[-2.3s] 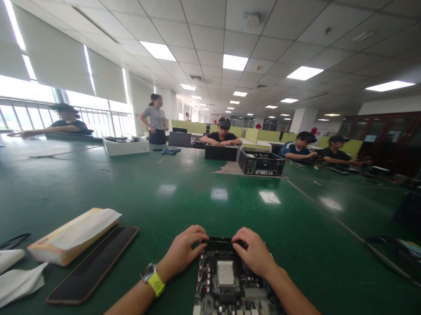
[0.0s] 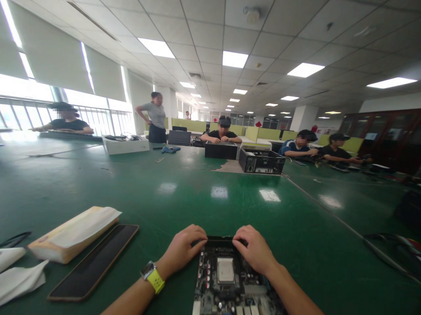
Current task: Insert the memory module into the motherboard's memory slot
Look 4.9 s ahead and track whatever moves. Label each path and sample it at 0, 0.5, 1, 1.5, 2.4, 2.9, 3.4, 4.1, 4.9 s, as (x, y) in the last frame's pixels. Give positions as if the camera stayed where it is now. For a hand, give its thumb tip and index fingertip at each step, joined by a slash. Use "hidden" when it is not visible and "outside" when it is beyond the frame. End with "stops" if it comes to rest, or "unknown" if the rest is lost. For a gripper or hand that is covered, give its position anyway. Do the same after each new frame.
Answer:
right hand: (236, 239)/(236, 244) (239, 236)/(236, 239) (240, 240)/(237, 240) (239, 240)/(238, 240) (239, 239)/(236, 240) (239, 239)/(236, 239) (238, 239)/(235, 236) outside/(194, 308) (238, 239)/(234, 239)

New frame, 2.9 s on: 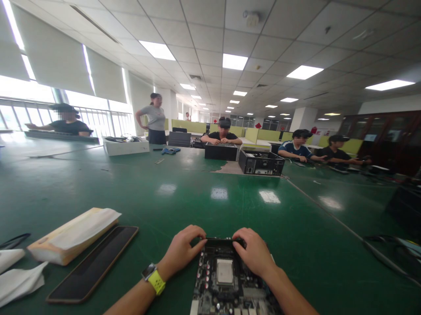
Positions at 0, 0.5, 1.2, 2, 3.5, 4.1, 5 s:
left hand: (208, 239)/(209, 240) (208, 239)/(209, 240) (208, 238)/(208, 240) (209, 240)/(210, 242) (208, 240)/(209, 243) (208, 240)/(208, 243) (203, 228)/(203, 231)
right hand: (239, 241)/(235, 241) (237, 240)/(234, 238) outside/(193, 310) (237, 241)/(234, 241) (239, 239)/(235, 239) (239, 239)/(234, 238) outside/(196, 309)

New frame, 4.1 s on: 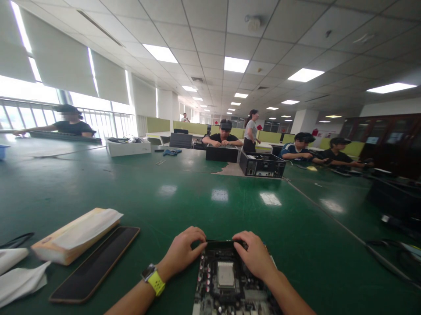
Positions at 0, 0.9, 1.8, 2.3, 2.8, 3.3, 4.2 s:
black motherboard: (236, 282) (238, 280) (277, 223) (249, 257) (233, 274) (232, 280) (233, 281)
memory module: (221, 242) (222, 243) (261, 207) (232, 231) (220, 238) stops
left hand: (209, 241)/(209, 244) (204, 230)/(204, 233) (204, 231)/(204, 233) (211, 241)/(214, 227) (211, 246)/(217, 233) (210, 246)/(216, 238) (210, 243)/(214, 243)
right hand: (240, 241)/(235, 240) outside/(197, 311) (263, 232)/(264, 235) (214, 285)/(220, 282) (233, 246)/(228, 234) (235, 242)/(231, 240) (238, 241)/(233, 241)

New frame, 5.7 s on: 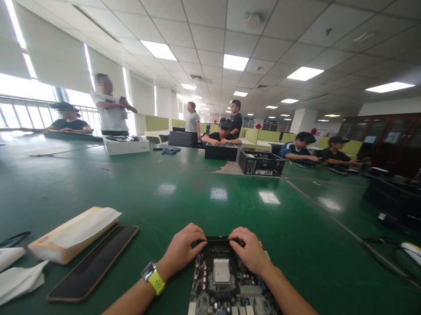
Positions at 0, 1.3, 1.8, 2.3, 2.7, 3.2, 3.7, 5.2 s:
black motherboard: (232, 279) (232, 279) (232, 279) (253, 253) (265, 238) (286, 219) (287, 219) (223, 277)
memory module: (218, 238) (218, 239) (218, 240) (237, 225) (249, 215) (268, 204) (270, 204) (209, 241)
left hand: (208, 240)/(210, 243) (208, 239)/(208, 242) (206, 233)/(207, 236) (204, 229)/(204, 233) (202, 230)/(202, 234) (203, 231)/(203, 236) (203, 231)/(203, 236) (209, 248)/(213, 228)
right hand: (234, 240)/(232, 241) (235, 240)/(233, 241) (227, 253)/(223, 246) unknown

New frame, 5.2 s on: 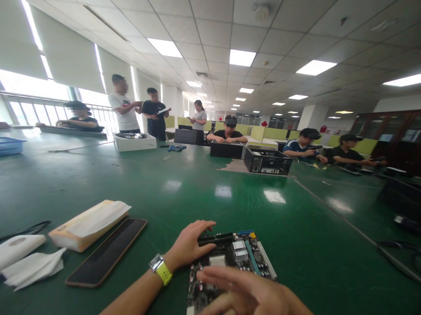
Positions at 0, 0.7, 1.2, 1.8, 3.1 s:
left hand: (216, 244)/(219, 224) (210, 237)/(213, 235) stops
right hand: (255, 311)/(215, 259) (238, 246)/(239, 230) (238, 244)/(232, 232) (241, 237)/(233, 234) (241, 239)/(235, 235)

